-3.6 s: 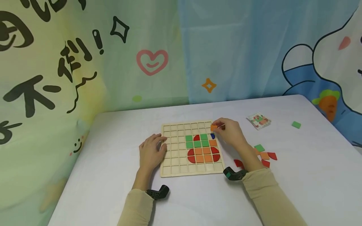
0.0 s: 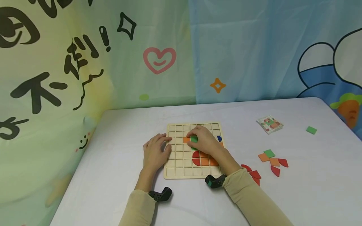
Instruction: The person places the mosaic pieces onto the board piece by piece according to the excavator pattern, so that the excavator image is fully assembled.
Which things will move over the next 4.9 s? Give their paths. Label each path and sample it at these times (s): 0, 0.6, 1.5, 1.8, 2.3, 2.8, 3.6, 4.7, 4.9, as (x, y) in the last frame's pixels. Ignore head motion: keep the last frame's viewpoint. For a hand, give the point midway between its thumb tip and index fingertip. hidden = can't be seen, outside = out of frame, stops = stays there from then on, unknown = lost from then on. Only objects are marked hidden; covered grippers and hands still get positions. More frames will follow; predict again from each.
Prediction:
red quarter-circle tile: (246, 168) (246, 168) (241, 159) (237, 145) (232, 143) (230, 139) (227, 135) (200, 127) (196, 130)
right hand: (191, 140) (222, 131) (242, 151) (242, 146) (237, 144) (234, 140) (232, 134) (206, 125) (201, 127)

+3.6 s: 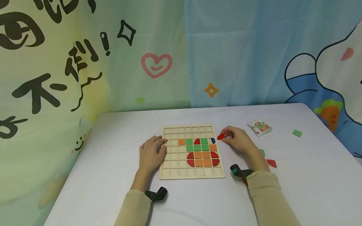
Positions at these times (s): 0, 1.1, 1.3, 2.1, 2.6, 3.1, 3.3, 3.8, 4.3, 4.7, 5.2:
red quarter-circle tile: (221, 137) (195, 129) (191, 132) (189, 136) stops
right hand: (225, 136) (201, 127) (196, 130) (194, 132) (193, 133) (194, 134) (194, 133) (217, 120) (255, 135) (258, 151) (252, 150)

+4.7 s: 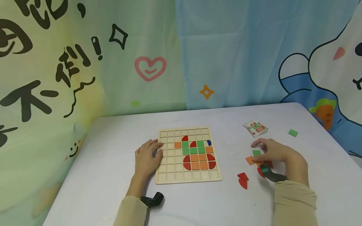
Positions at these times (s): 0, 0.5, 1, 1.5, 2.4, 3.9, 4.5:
orange square tile: (251, 160) (245, 157) (243, 155) (227, 149) (216, 133) (194, 136) (192, 137)
right hand: (254, 152) (248, 151) (246, 151) (231, 147) (221, 133) (200, 134) (198, 134)

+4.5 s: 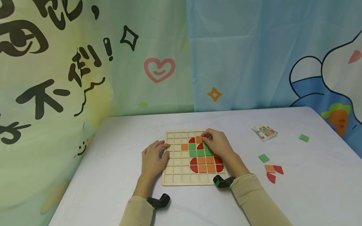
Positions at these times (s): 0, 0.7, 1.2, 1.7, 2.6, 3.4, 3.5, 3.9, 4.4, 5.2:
red quarter-circle tile: (250, 180) (250, 180) (250, 180) (250, 180) (250, 180) (250, 180) (250, 180) (252, 181) (236, 161) (229, 147)
right hand: (205, 136) (205, 136) (205, 137) (205, 139) (261, 120) (240, 160) (238, 162) (245, 171) (236, 156) (228, 147)

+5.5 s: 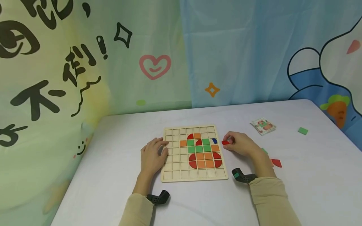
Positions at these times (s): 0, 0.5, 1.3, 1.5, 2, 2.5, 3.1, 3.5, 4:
red quarter-circle tile: (226, 143) (227, 137) (212, 130) (207, 133) (205, 135) stops
right hand: (227, 143) (226, 137) (215, 128) (212, 130) (209, 131) (209, 133) (209, 134) (209, 135) (213, 131)

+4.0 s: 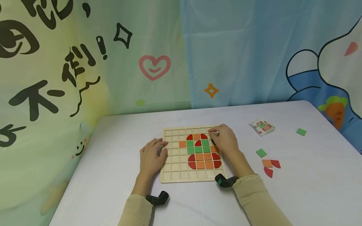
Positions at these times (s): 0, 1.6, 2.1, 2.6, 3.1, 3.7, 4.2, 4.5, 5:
green square tile: (261, 153) (242, 146) (235, 145) (231, 141) (217, 136) (188, 144) (176, 142) (174, 143) (174, 145)
right hand: (213, 132) (242, 145) (235, 145) (233, 140) (220, 134) (193, 142) (181, 138) (179, 139) (179, 141)

